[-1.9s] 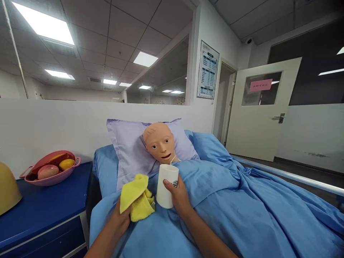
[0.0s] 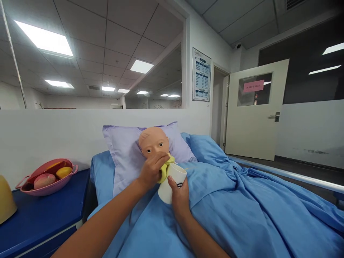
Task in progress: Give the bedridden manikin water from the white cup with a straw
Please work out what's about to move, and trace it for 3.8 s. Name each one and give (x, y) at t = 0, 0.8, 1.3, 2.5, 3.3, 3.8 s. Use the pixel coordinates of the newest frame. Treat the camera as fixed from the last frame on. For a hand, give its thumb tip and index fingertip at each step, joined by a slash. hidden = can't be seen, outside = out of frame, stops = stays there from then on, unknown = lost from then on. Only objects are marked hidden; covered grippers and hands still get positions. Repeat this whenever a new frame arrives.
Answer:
white cup with straw: (172, 183) (174, 183) (174, 183) (174, 182) (157, 183) (63, 199)
yellow cloth: (166, 167) (157, 165) (168, 162) (160, 159) (92, 178) hidden
left hand: (165, 164)/(172, 159) (168, 174)/(171, 170) (175, 162)/(177, 160) (170, 171)/(173, 168) (88, 176)/(92, 170) unknown
right hand: (169, 175)/(174, 170) (172, 173)/(176, 171) (175, 172)/(177, 169) (174, 173)/(177, 169) (148, 178)/(160, 173) (57, 193)/(73, 187)

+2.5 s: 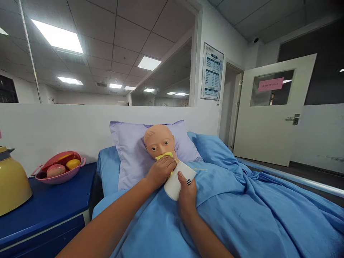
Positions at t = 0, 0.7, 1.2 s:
white cup with straw: (180, 181) (162, 180) (72, 188)
yellow cloth: (165, 157) (99, 171) hidden
left hand: (176, 169)/(178, 166) (96, 169)/(99, 163) unknown
right hand: (179, 171)/(182, 168) (153, 175)/(165, 170) (67, 182)/(82, 178)

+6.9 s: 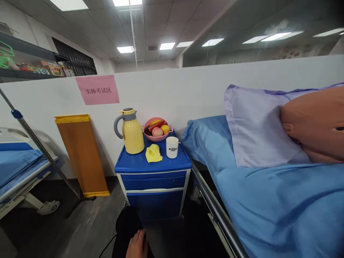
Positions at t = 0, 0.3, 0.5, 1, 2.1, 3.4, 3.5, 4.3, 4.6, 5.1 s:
white cup with straw: (172, 148) (172, 148) (172, 148) (172, 148) (166, 181) (154, 228) (153, 227) (150, 242) (150, 241) (144, 247)
yellow thermos jug with grey handle: (132, 133) (132, 133) (132, 133) (132, 133) (109, 147) (66, 152) (66, 153) (52, 144) (54, 144) (59, 145)
left hand: (144, 238)/(148, 231) (144, 234)/(148, 228) (144, 232)/(149, 227) (127, 172)/(129, 164) (94, 113)/(99, 102) (77, 37)/(122, 63) (83, 41)/(120, 65) unknown

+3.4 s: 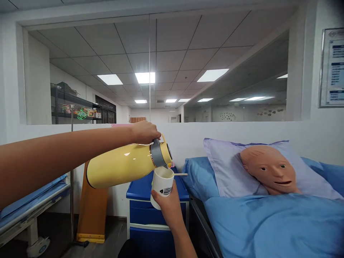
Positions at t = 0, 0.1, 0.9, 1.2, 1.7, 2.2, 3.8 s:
white cup with straw: (162, 188) (162, 188) (161, 191) (160, 192) (159, 194) stops
yellow thermos jug with grey handle: (128, 164) (128, 165) (127, 160) (126, 160) (127, 161) (126, 161) (137, 159)
left hand: (151, 139)/(156, 140) (152, 139)/(156, 140) (155, 140)/(157, 142) (155, 141)/(157, 145) (155, 144)/(157, 147) (155, 145)/(156, 148) (162, 146)/(162, 151)
right hand: (154, 190)/(162, 178) (154, 190)/(161, 179) (153, 191)/(160, 182) stops

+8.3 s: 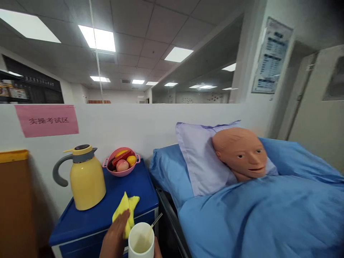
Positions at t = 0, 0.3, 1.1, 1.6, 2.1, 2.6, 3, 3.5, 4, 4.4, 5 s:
white cup with straw: hidden hidden (288, 201) (295, 208) (292, 209) (290, 209) stops
yellow cloth: (125, 212) hidden hidden (234, 202) (237, 206) (240, 208) (242, 209) (243, 209) (245, 212) stops

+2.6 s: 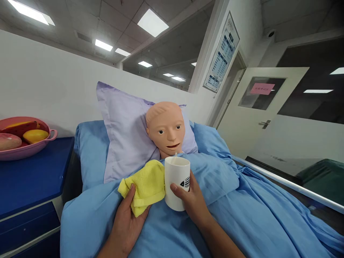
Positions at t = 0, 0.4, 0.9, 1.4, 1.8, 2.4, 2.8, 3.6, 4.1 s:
yellow cloth: (144, 186) (144, 187) (145, 188) (145, 190) (144, 191) (144, 191) (144, 192) (144, 193) (136, 164)
left hand: (137, 185)/(139, 177) (139, 185)/(139, 176) (138, 186)/(138, 177) (138, 189)/(138, 179) (138, 188)/(139, 180) (137, 189)/(138, 180) (137, 189)/(137, 181) (137, 190)/(139, 181) (136, 167)/(129, 156)
right hand: (170, 182)/(174, 165) (172, 179)/(174, 166) (176, 177)/(176, 166) (179, 176)/(178, 165) (176, 177)/(177, 167) (178, 176)/(178, 165) (178, 177)/(177, 166) (175, 178)/(176, 167) (181, 178)/(182, 168)

